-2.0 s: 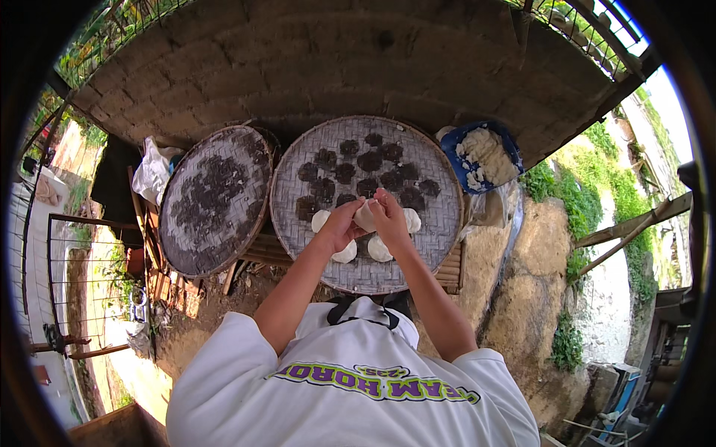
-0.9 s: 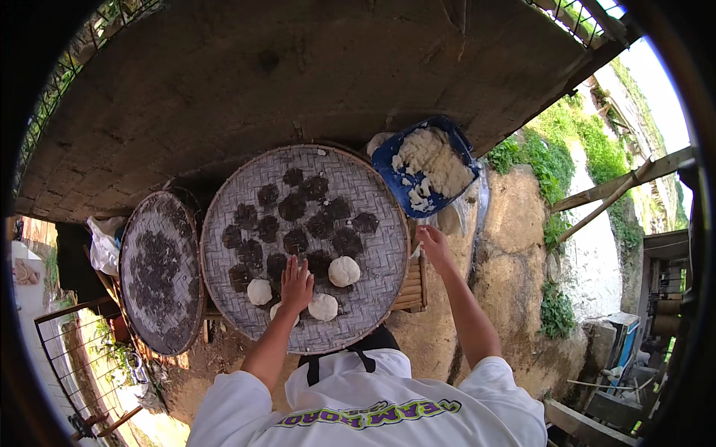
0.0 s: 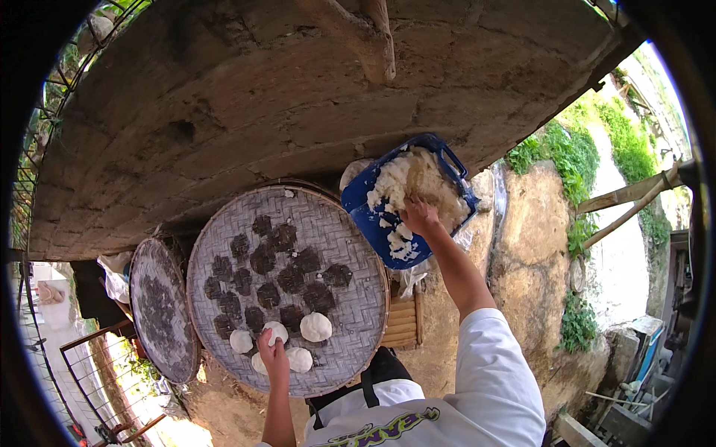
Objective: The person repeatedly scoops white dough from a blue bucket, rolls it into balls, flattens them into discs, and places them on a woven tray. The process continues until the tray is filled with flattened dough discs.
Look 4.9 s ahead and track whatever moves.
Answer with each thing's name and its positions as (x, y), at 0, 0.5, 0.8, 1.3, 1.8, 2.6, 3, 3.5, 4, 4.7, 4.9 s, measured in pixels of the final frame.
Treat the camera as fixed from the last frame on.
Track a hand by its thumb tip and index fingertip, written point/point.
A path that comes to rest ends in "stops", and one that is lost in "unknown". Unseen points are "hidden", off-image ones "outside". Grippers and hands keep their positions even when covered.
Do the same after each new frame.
white dough ball: hidden hidden hidden (387, 220) (405, 219) (434, 212) (378, 273) (277, 359) (234, 403) (219, 423) (238, 411)
left hand: (278, 340)/(271, 330) (312, 299)/(308, 290) (370, 237)/(375, 236) (375, 202)/(386, 205) (391, 200)/(407, 200) (412, 182)/(426, 179) (342, 231)/(373, 223) (227, 323)/(252, 293) (199, 358)/(235, 337) (187, 376)/(219, 360) (194, 345)/(227, 338)
right hand: (403, 211)/(405, 198) (401, 248)/(401, 225) (413, 213)/(419, 209) (411, 228)/(407, 217) (417, 217)/(408, 205) (455, 194)/(438, 185) (397, 240)/(370, 233) (312, 328)/(292, 313) (256, 396)/(245, 364) (244, 429)/(234, 385) (257, 405)/(235, 365)

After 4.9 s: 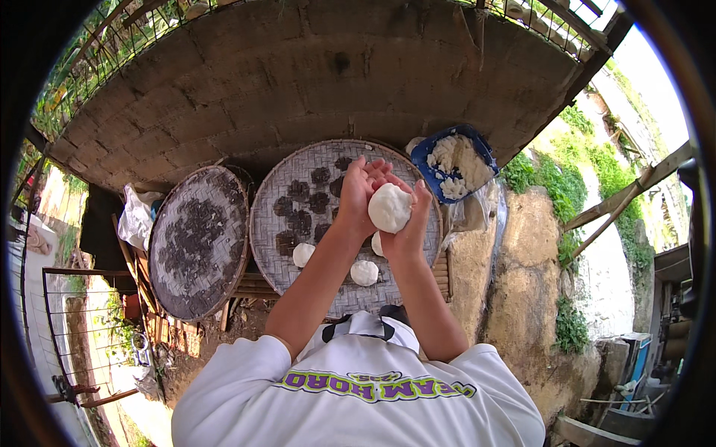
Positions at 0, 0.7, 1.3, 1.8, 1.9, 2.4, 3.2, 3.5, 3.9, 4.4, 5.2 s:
white dough ball: (390, 208) (366, 226) stops
white dough ball: hidden hidden hidden hidden hidden hidden (470, 165) (474, 168) (477, 165) (480, 161) (459, 187)
left hand: (358, 156)/(383, 162) (361, 214)/(359, 215) (373, 221)/(362, 211) (342, 244)/(333, 241) (347, 234)/(339, 232) (443, 185)/(441, 185) (474, 155)/(469, 155) (471, 154)/(466, 152) (472, 150)/(468, 151) (489, 156)/(483, 151) (469, 208)/(466, 181)
right hand: (423, 186)/(392, 174) (371, 213)/(363, 217) (459, 174)/(461, 171) (447, 185)/(446, 182) (451, 177)/(451, 177) (454, 178)/(453, 181) (483, 157)/(467, 161) (479, 165)/(470, 160) (484, 158)/(475, 152) (489, 157)/(478, 150) (462, 176)/(451, 167)

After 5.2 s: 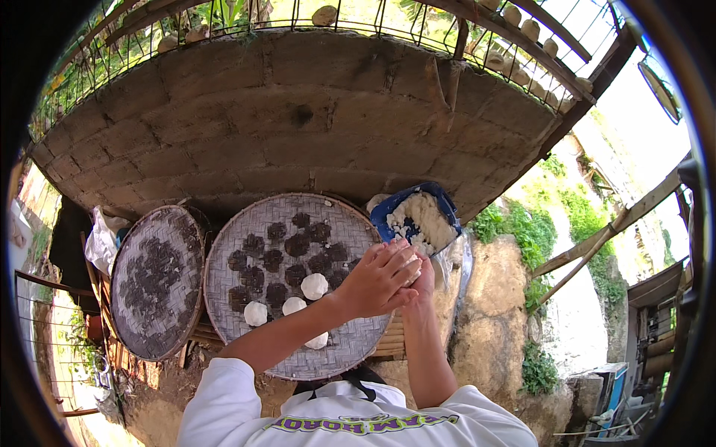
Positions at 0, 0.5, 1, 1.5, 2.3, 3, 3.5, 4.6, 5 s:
white dough ball: (408, 266) (370, 283) (328, 312) (331, 308) (318, 311) (312, 324) (346, 275) stops
left hand: (416, 292)/(415, 263) (388, 272)/(382, 252) (299, 276)/(330, 265) (287, 279)/(318, 274) (286, 276)/(297, 260) (297, 305)/(308, 304) (343, 262)/(337, 259) (406, 254)/(400, 250) (406, 233)/(408, 240)
right hand: (415, 250)/(404, 241) (388, 260)/(359, 248) (354, 291)/(334, 277) (361, 291)/(341, 280) (348, 286)/(325, 274) (320, 319)/(322, 306) (355, 275)/(360, 270) (416, 241)/(413, 243) (417, 234)/(415, 237)

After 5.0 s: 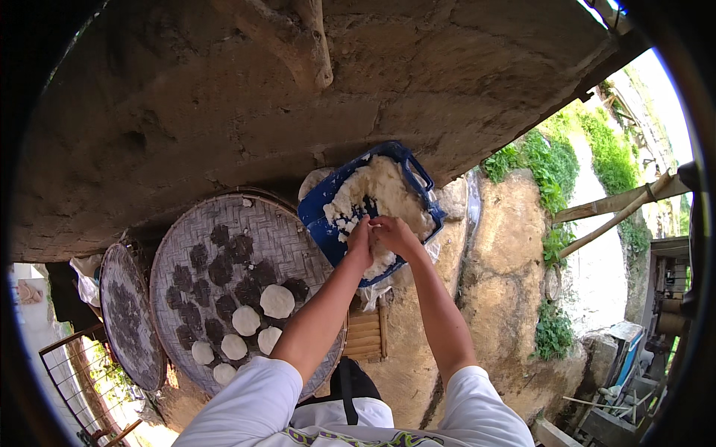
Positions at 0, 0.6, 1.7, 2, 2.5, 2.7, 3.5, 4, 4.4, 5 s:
white dough ball: hidden (405, 226) (390, 214) (377, 219) (402, 222) (393, 226) (362, 239) (293, 338) (239, 376) (202, 400)
left hand: (363, 218)/(370, 224) (409, 226)/(406, 213) (377, 195)/(392, 199) (369, 188)/(391, 194) (397, 202)/(391, 189) (424, 250)/(425, 212) (344, 203)/(375, 201) (258, 297)/(298, 285) (206, 342)/(239, 328) (166, 372)/(190, 362)
right hand: (375, 225)/(376, 225) (413, 208)/(390, 203) (411, 203)/(407, 191) (396, 208)/(393, 198) (417, 209)/(403, 202) (415, 212)/(399, 204) (376, 235)/(375, 216) (303, 340)/(301, 303) (234, 372)/(231, 347) (209, 404)/(198, 376)

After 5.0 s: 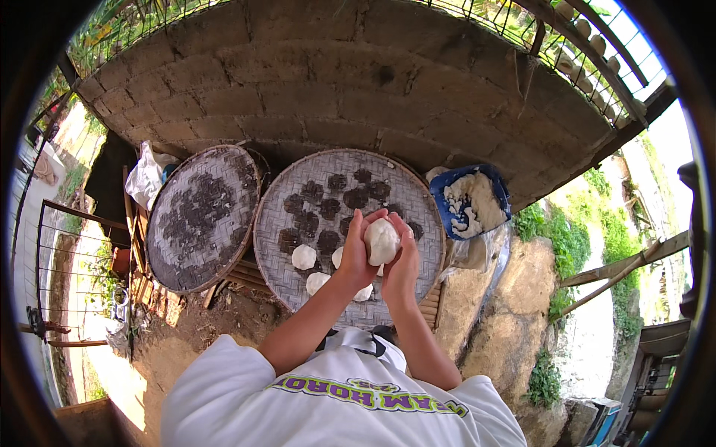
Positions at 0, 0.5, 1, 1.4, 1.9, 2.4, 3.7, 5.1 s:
white dough ball: (381, 241) (367, 246) (366, 236) (320, 249) (334, 236) hidden (328, 236) (328, 236)
white dough ball: hidden hidden hidden hidden hidden hidden (457, 229) (485, 208)
left hand: (353, 210)/(382, 211) (337, 202)/(370, 202) (349, 183)/(370, 183) (318, 223)/(327, 230) (342, 240)/(337, 226) (343, 238)/(337, 225) (457, 229)/(450, 231) (480, 192)/(482, 196)
right hand: (415, 229)/(398, 216) (399, 232)/(387, 218) (399, 229)/(384, 211) (398, 255)/(391, 243) (420, 375)/(414, 375) (441, 330)/(437, 330) (463, 227)/(462, 226) (496, 193)/(489, 193)

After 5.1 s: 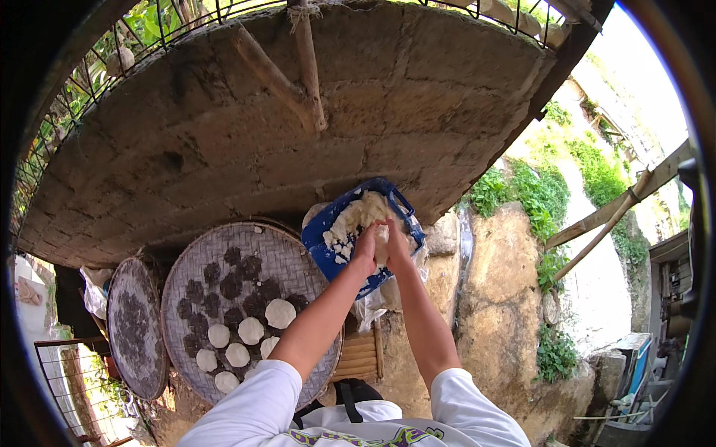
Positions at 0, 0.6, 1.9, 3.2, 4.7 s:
white dough ball: (381, 242) (381, 232) (283, 325) (186, 404) (194, 328)
left hand: (370, 222)/(378, 224) (359, 217)/(364, 214) (236, 283)/(276, 262) (160, 373)/(187, 366) (202, 336)/(195, 321)
right hand: (388, 220)/(383, 220) (392, 229)/(382, 222) (323, 319)/(312, 284) (186, 419)/(185, 388) (360, 437)/(359, 435)

